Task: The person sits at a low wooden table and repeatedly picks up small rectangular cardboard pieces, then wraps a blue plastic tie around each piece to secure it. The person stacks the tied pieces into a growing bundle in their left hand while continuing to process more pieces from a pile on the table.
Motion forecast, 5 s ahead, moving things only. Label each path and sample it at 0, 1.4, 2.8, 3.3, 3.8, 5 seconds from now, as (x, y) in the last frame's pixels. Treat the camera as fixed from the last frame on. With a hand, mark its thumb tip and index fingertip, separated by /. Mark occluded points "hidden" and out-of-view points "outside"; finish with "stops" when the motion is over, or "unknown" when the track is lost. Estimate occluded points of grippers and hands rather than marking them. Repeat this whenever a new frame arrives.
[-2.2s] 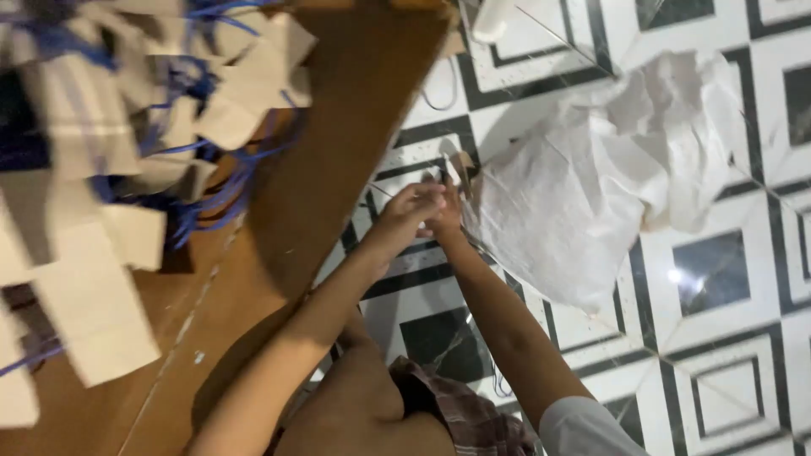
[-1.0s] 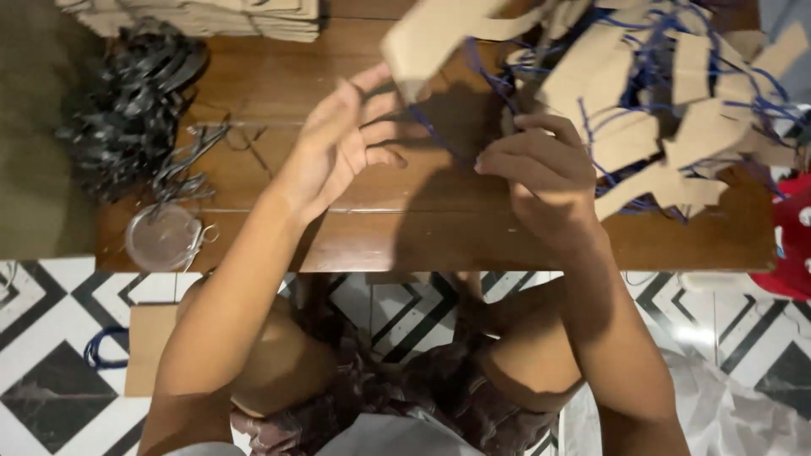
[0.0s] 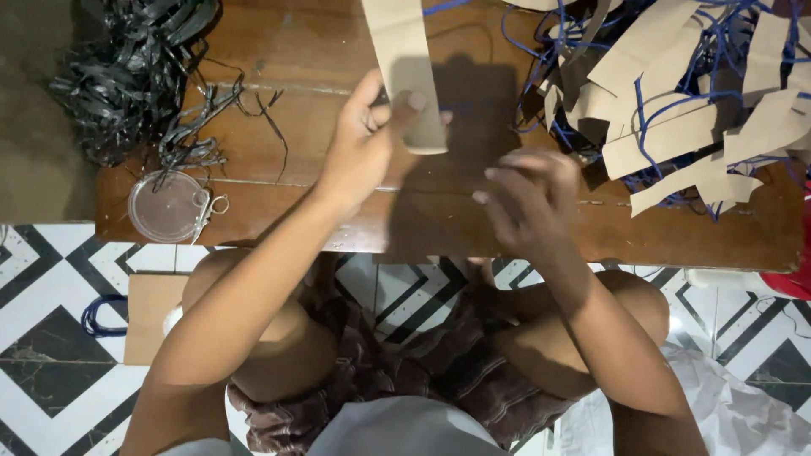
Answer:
stack of cardboard strips with blue loops: (405, 70) (486, 108) (422, 122) (444, 139) (439, 125) (405, 98)
left hand: (416, 98)/(417, 71) (442, 113)/(453, 89) (439, 94)/(450, 112) (469, 126)/(472, 146) (450, 129)/(480, 124) (414, 86)/(433, 62)
right hand: (483, 190)/(491, 174) (548, 127)/(530, 121) (577, 129)/(562, 138) (586, 119)/(575, 130) (575, 153)/(579, 143) unknown

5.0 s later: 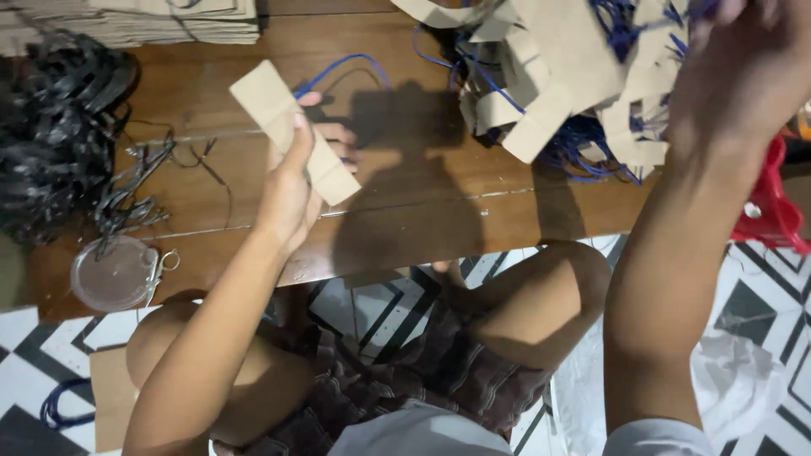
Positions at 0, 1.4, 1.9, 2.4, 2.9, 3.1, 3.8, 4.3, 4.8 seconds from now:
stack of cardboard strips with blue loops: (294, 132) (354, 196) (347, 180) (393, 221) (386, 221) (392, 245) (333, 169) (322, 162) (316, 160)
left hand: (300, 120)/(316, 96) (355, 168)/(361, 149) (371, 172)/(354, 124) (414, 238)/(402, 233) (412, 229)/(407, 226) (411, 250)/(401, 254) (353, 147)/(377, 138) (337, 134)/(362, 124) (331, 132)/(354, 121)

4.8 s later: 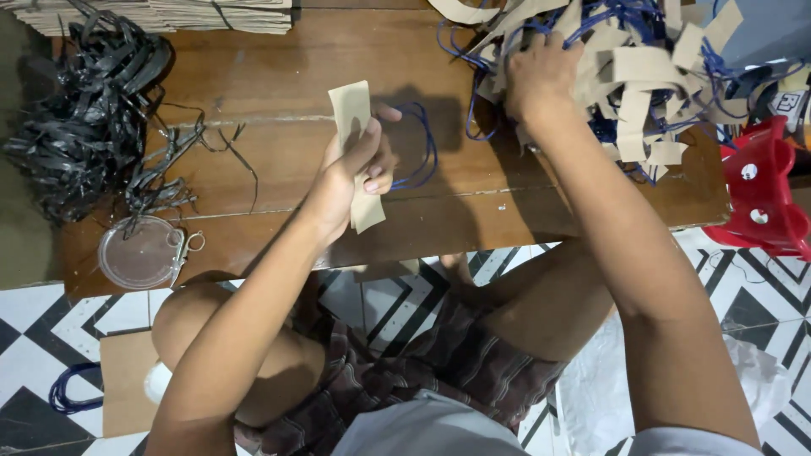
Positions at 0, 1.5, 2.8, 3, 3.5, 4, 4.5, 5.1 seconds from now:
stack of cardboard strips with blue loops: (357, 155) (353, 163) (338, 169) (334, 164) (342, 159) (391, 178) (404, 185) (407, 185)
left hand: (375, 127)/(394, 119) (370, 143)/(384, 129) (353, 146)/(358, 118) (322, 126)/(362, 129) (349, 137)/(383, 151) (425, 176)/(412, 170) (424, 202)/(416, 176) (419, 218)/(407, 223)
right hand: (524, 83)/(532, 68) (474, 164)/(478, 157) (399, 211)/(400, 195) (398, 210)/(400, 194) (403, 202)/(417, 185) (386, 216)/(410, 148) (398, 195)/(410, 154) (388, 200)/(402, 161)

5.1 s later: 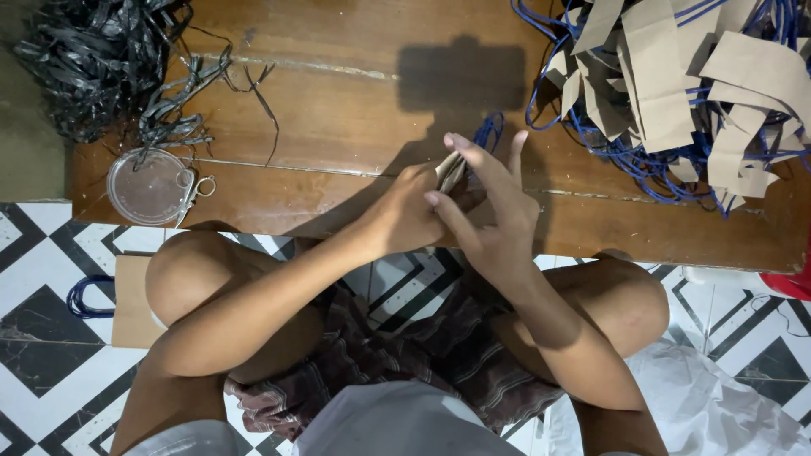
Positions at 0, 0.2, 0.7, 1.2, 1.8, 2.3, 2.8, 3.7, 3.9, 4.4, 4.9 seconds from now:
stack of cardboard strips with blue loops: (451, 174) (458, 177) (477, 170) (474, 129) (478, 174) (482, 122) (488, 131) (435, 155) (428, 179) (412, 71) (440, 23)
small bunch of cardboard strips with blue loops: (659, 73) (659, 73) (659, 73) (659, 73) (659, 73) (659, 73) (659, 73) (659, 73) (659, 73) (659, 73) (722, 40)
left hand: (456, 213)/(442, 215) (454, 214)/(468, 210) (477, 195)/(485, 170) (441, 140)/(443, 116) (423, 162)/(430, 142) (423, 103)/(434, 92) (428, 123)/(440, 118) (457, 150)/(475, 164) (444, 164)/(466, 173) (427, 21)/(460, 17) outside
right hand: (427, 187)/(452, 147) (438, 183)/(456, 152) (480, 165)/(509, 131) (562, 131)/(574, 129) (539, 147)/(555, 125) (552, 119)/(554, 108) (554, 122)/(549, 117) (490, 147)/(506, 111) (522, 136)/(510, 136) (596, 59)/(634, 23) (674, 91)/(702, 33)

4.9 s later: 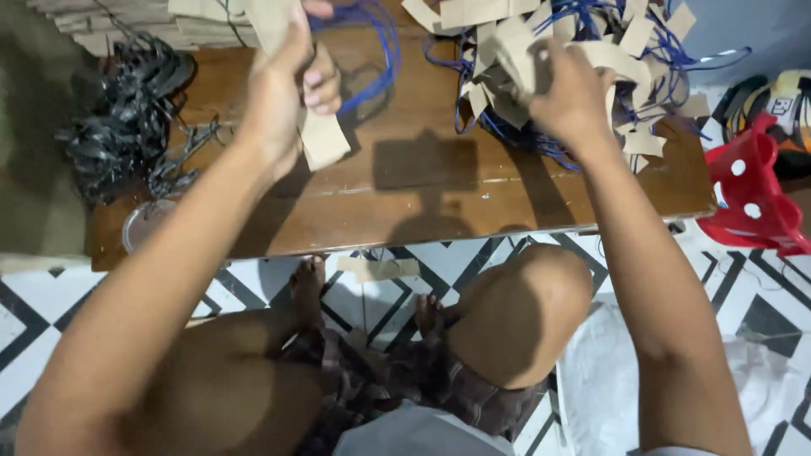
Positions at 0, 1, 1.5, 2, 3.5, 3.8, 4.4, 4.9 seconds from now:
stack of cardboard strips with blue loops: (298, 76) (289, 62) (345, 84) (367, 107) (356, 145) (362, 143) (367, 86) (354, 127)
left hand: (298, 26)/(326, 20) (302, 45)/(325, 6) (380, 108)/(352, 38) (381, 161)/(371, 58) (387, 156)/(374, 57) (380, 165)/(373, 69) (313, 95)/(324, 95) (354, 154)/(348, 123)
right hand: (533, 104)/(536, 59) (330, 165)/(335, 108) (363, 121)/(383, 66) (350, 137)/(379, 78) (384, 128)/(389, 93) (386, 121)/(384, 107) (423, 89)/(426, 55) (402, 111)/(393, 95)

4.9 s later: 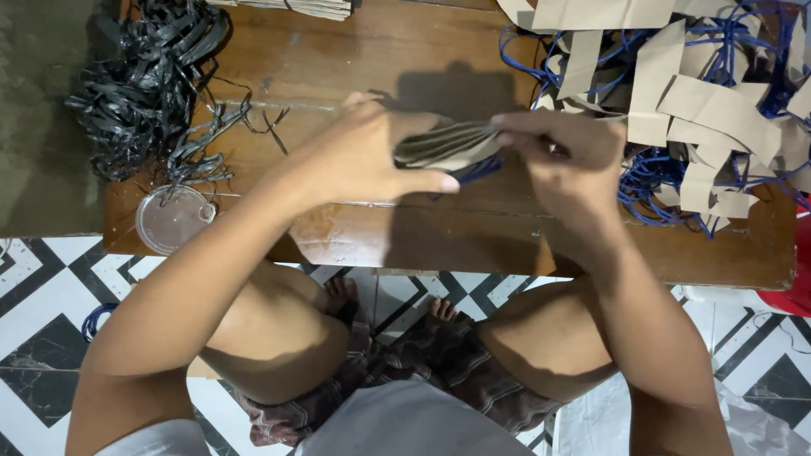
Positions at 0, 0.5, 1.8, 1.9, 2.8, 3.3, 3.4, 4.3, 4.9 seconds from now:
stack of cardboard strips with blue loops: (450, 144) (462, 152) (396, 94) (395, 93) (405, 114) (427, 119) (433, 119) (402, 103) (423, 125)
cardboard strip with blue loop: hidden hidden hidden hidden (577, 61) (469, 126) (475, 133) (502, 148) (470, 116)
left hand: (447, 178)/(441, 136) (454, 169)/(488, 121) (426, 65)/(442, 61) (423, 61)/(437, 57) (432, 79)/(464, 86) (467, 157)/(472, 77) (468, 180)/(471, 85) (445, 153)/(448, 90) (429, 83)/(451, 102)
right hand: (508, 134)/(503, 116) (493, 151)/(476, 144) (530, 154)/(572, 150) (536, 141)/(567, 140) (554, 133)/(556, 122) (484, 158)/(508, 141) (501, 149)/(517, 134) (527, 160)/(539, 132) (478, 151)/(473, 137)

